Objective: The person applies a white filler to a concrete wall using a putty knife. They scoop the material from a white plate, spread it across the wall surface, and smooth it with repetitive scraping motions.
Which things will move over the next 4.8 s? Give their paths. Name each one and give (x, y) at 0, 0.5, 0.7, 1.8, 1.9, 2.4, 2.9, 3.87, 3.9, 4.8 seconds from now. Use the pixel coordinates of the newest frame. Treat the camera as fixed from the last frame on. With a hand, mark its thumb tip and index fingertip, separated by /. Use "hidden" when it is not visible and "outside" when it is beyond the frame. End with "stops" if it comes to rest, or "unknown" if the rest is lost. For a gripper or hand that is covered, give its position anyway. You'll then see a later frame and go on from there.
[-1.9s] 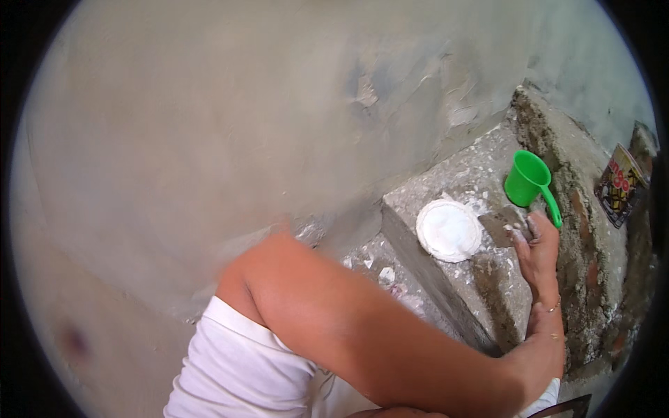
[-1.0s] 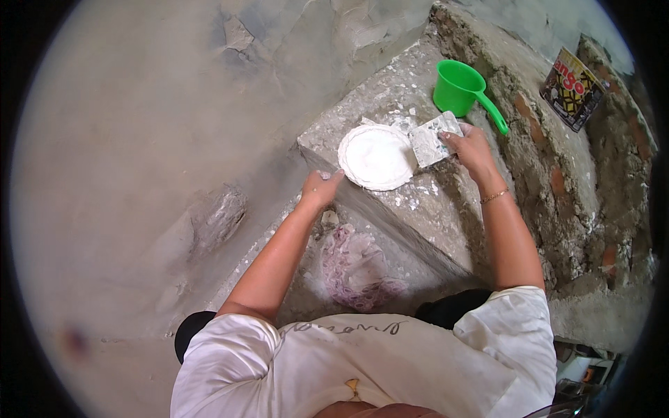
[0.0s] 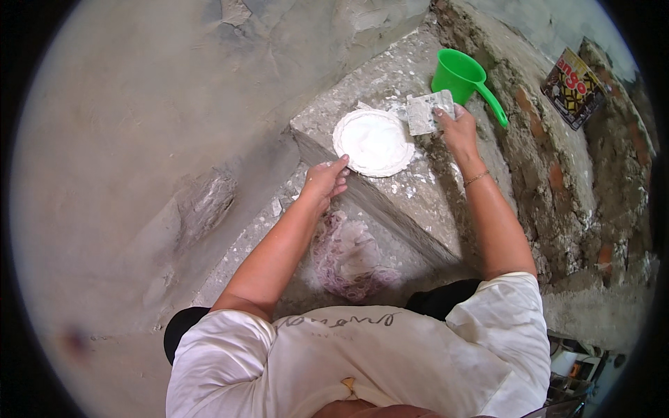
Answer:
putty knife: (430, 113) (422, 131) (421, 132) (388, 143) (388, 143) (388, 143) (388, 143) (388, 143) (388, 143) (379, 145)
left hand: (347, 156)/(345, 166) (349, 164)/(349, 167) (350, 164)/(348, 167) (335, 154)/(335, 165) (335, 154)/(335, 165) (325, 160)/(326, 173) (332, 160)/(336, 172) (354, 109)/(383, 126) (352, 108)/(382, 124) (356, 144)/(345, 140)
right hand: (436, 111)/(438, 106) (429, 127)/(440, 129) (431, 125)/(440, 126) (471, 56)/(479, 63) (454, 51)/(464, 59) (448, 60)/(454, 65) (457, 76)/(459, 80) (382, 115)/(375, 117) (380, 118)/(372, 119) (388, 142)/(391, 137)

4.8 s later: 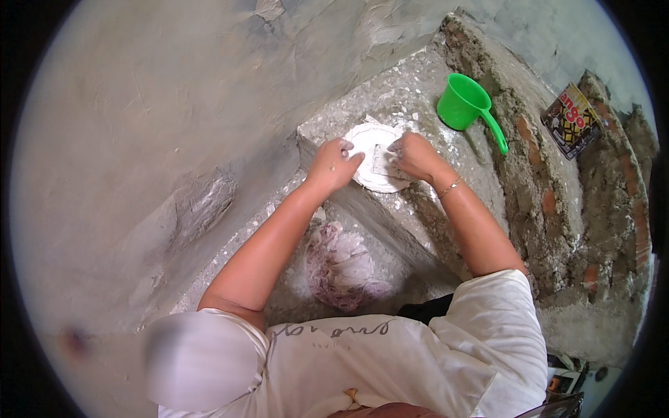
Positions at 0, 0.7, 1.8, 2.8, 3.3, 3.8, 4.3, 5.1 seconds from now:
putty knife: (387, 160) (393, 161) (404, 119) (376, 135) (371, 125) (388, 126) (382, 139) (389, 137)
left hand: (364, 157)/(351, 151) (362, 184)/(337, 161) (369, 190)/(341, 155) (372, 189)/(342, 154) (371, 187)/(343, 153) (371, 185)/(343, 154) (373, 180)/(345, 155) (357, 154)/(354, 137)
right hand: (394, 158)/(396, 153) (403, 176)/(418, 153) (410, 128)/(409, 116) (387, 138)/(384, 135) (383, 128)/(380, 124) (398, 134)/(391, 129) (394, 142)/(389, 138) (399, 142)/(405, 141)

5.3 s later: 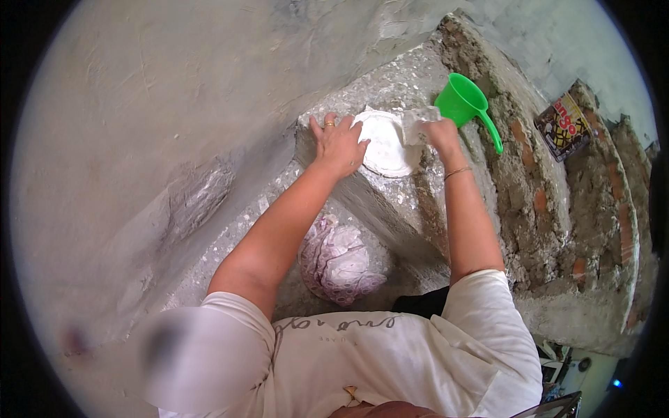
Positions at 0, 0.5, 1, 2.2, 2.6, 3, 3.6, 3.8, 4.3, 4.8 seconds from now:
putty knife: (420, 125) (404, 129) (383, 130) (373, 140) (411, 145) (412, 146) (374, 128) (391, 126) (403, 118) (415, 154)
white plate of filler: (386, 143) (381, 142) (363, 151) (367, 154) (373, 154) stops
left hand: (364, 144)/(357, 127) (366, 150)/(352, 133) (332, 150)/(320, 149) (352, 171)/(353, 170) (355, 170)/(354, 169) (353, 170)/(352, 168) (355, 170)/(355, 169) stops
right hand: (418, 126)/(424, 128) (408, 117)/(409, 123) (389, 119)/(392, 123) (382, 148)/(383, 146) (413, 136)/(424, 136) (415, 145)/(424, 146) (385, 139)/(385, 133) (399, 133)/(398, 131) (403, 125)/(406, 124) (418, 155)/(429, 156)

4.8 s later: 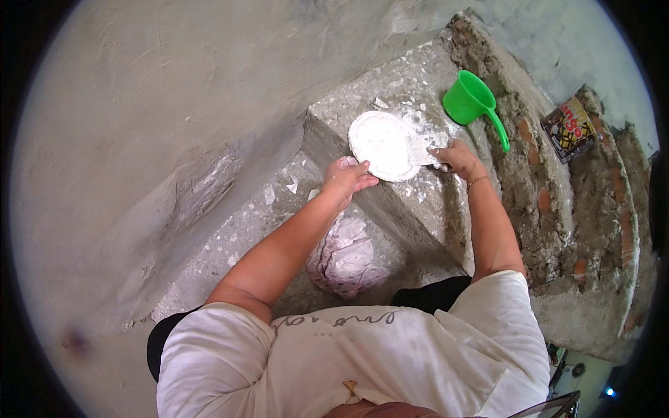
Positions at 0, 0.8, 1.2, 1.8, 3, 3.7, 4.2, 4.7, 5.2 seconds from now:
putty knife: (426, 149) (396, 150) (392, 150) (387, 148) (381, 143) (386, 149) (397, 152) (390, 146) (396, 141)
left hand: (370, 163)/(368, 164) (368, 159)/(367, 162) (364, 153)/(360, 161) (364, 154)/(361, 162) (365, 153)/(363, 165) (369, 156)/(363, 168) (361, 149)/(358, 164) stops
right hand: (430, 151)/(440, 152) (402, 153)/(419, 154) (397, 151)/(412, 155) (395, 146)/(408, 145) (390, 140)/(398, 139) (396, 144)/(401, 145) (409, 145)/(417, 146) (406, 140)/(413, 143) (407, 136)/(417, 134)

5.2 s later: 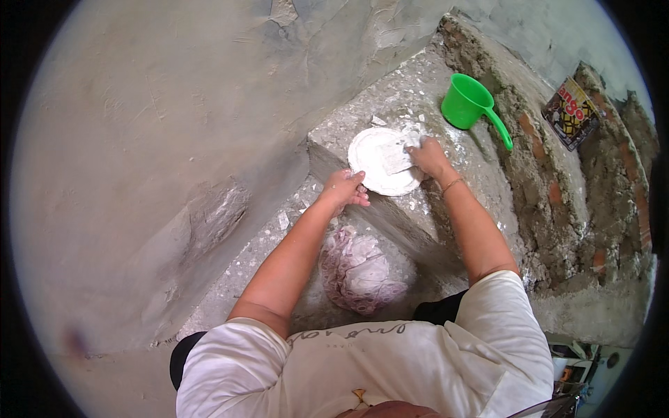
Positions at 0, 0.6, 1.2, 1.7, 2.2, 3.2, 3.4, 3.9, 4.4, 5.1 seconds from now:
putty knife: (398, 156) (388, 161) (406, 136) (410, 95) (416, 40) (411, 38) (386, 33) (420, 26) (377, 57) (383, 65)
left hand: (364, 172)/(362, 178) (370, 172)/(368, 182) (377, 169)/(362, 185) (340, 156)/(335, 147) (345, 150)/(342, 135) stops
right hand: (408, 149)/(418, 146) (395, 153)/(402, 156) (418, 134)/(415, 133) (418, 105)/(419, 100) (410, 46)/(419, 38) (405, 44)/(407, 35) (381, 42)/(386, 34) (412, 34)/(420, 24) (384, 74)/(382, 54) (389, 80)/(389, 61)

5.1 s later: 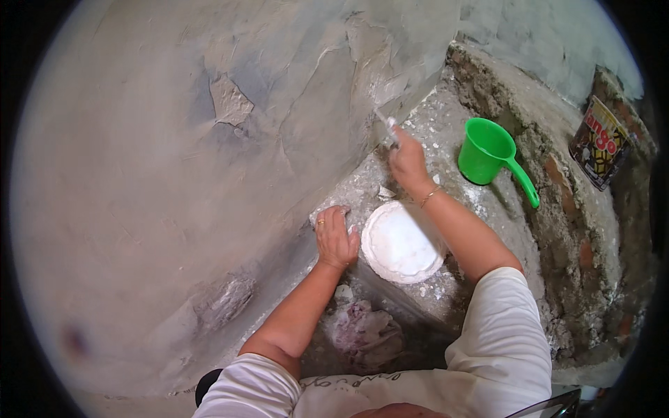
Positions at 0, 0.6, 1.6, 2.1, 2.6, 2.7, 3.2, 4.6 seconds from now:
putty knife: (387, 123) (409, 112) (441, 72) (376, 98) (387, 73) (388, 96) (384, 72) (363, 51)
right hand: (395, 141)/(393, 118) (406, 129)/(403, 103) (432, 78)/(432, 75) (386, 114)/(383, 87) (393, 94)/(390, 72) (398, 111)/(394, 89) (393, 87)/(388, 67) (382, 70)/(369, 47)

